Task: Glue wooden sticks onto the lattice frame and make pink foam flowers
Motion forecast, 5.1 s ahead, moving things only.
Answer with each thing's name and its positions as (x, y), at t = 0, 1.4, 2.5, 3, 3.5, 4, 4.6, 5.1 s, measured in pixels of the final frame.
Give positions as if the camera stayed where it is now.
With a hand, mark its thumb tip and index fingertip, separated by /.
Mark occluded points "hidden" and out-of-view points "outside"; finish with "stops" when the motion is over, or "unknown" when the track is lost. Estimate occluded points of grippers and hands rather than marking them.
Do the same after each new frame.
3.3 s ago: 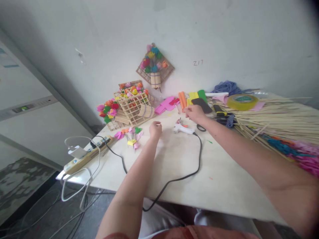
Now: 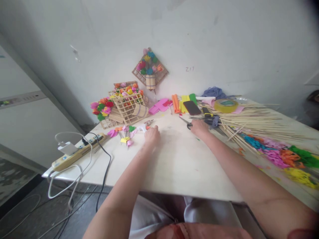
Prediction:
black-handled scissors: (188, 123) (186, 121) (185, 119) (182, 118) (187, 120) (193, 111) (181, 117) (180, 119)
left hand: (159, 132)/(157, 130) (170, 127)/(169, 130) (169, 131)/(167, 129) (166, 131)/(168, 131) (169, 132)/(168, 132) (168, 129)/(167, 130) (171, 128)/(169, 128) (168, 128)/(168, 124)
right hand: (192, 127)/(192, 125) (184, 125)/(182, 121) (184, 122)/(182, 117) (180, 124)/(179, 119) (185, 123)/(186, 121) (193, 114)/(194, 114) (183, 119)/(181, 118) (183, 121)/(180, 120)

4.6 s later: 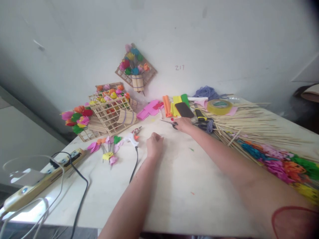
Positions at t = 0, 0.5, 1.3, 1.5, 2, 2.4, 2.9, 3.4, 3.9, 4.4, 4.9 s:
black-handled scissors: (172, 123) (170, 127) (163, 144) stops
left hand: (162, 138)/(160, 138) (159, 138)/(158, 133) (157, 133)/(153, 132) (157, 133)/(154, 131) (156, 132)/(155, 130) (156, 131)/(156, 131) (155, 131)/(163, 143) (160, 133)/(164, 140) (160, 135)/(162, 137) (163, 135)/(161, 145) (160, 135)/(160, 134)
right hand: (175, 126)/(173, 123) (175, 128)/(172, 126) (157, 138)/(157, 136) (159, 137)/(160, 139) (155, 138)/(155, 138) (157, 136)/(158, 138) (161, 134)/(163, 141) (161, 137)/(159, 139) (162, 134)/(158, 131) (162, 134)/(161, 136) (157, 137)/(156, 131)

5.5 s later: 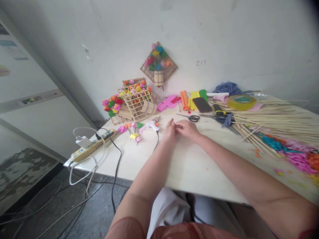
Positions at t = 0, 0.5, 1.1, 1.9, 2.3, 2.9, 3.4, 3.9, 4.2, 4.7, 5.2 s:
left hand: (175, 122)/(173, 118) (177, 120)/(179, 119) (178, 119)/(178, 123) (179, 120)/(179, 123) (172, 118)/(172, 123) (180, 121)/(179, 128) (183, 126)/(182, 128) (181, 121)/(181, 129) (183, 125)/(182, 128) (182, 125)/(182, 131) (186, 127)/(183, 128)
right hand: (177, 128)/(174, 127) (177, 124)/(177, 126) (176, 121)/(179, 126) (180, 120)/(181, 123) (184, 114)/(187, 122) (192, 112)/(191, 115) (192, 111)/(191, 113) (187, 115)/(187, 118) (194, 112)/(194, 113) (124, 158)/(129, 162) (153, 129)/(158, 128)

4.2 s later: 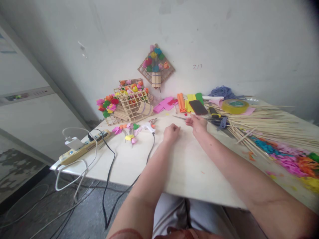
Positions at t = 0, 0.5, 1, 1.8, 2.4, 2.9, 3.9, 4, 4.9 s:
right hand: (191, 114)/(191, 115) (117, 161)/(122, 166) (149, 131)/(154, 129) (149, 127)/(151, 127) (148, 124)/(150, 124) (161, 109)/(161, 112) (138, 132)/(138, 133) stops

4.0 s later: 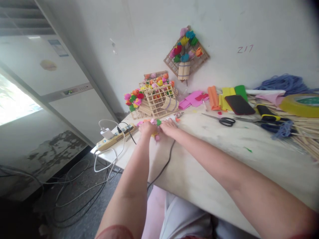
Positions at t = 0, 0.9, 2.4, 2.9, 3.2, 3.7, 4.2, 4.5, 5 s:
light pink flower on a stick: (154, 122) (154, 122) (155, 116) (158, 107) (164, 100) (169, 99) (173, 101) (169, 104) (163, 107)
yellow flower on a stick: hidden hidden (149, 132) (155, 127) (156, 129) (155, 133) (144, 140) (141, 136) (141, 136)
right hand: (162, 128)/(161, 129) (161, 127)/(161, 128) (160, 119)/(158, 119) (154, 114)/(154, 115) (158, 106)/(158, 109) (162, 104)/(162, 106) (166, 105)/(165, 108) (163, 109)/(163, 111) (158, 116)/(160, 121)

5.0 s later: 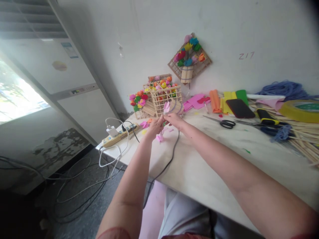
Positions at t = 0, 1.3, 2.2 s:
light pink flower on a stick: (166, 108) (161, 120) (161, 121)
left hand: (163, 115)/(162, 125) (160, 136)/(157, 136) (159, 136)/(156, 136)
right hand: (162, 116)/(163, 121) (161, 131)/(163, 130) (163, 130)/(165, 130)

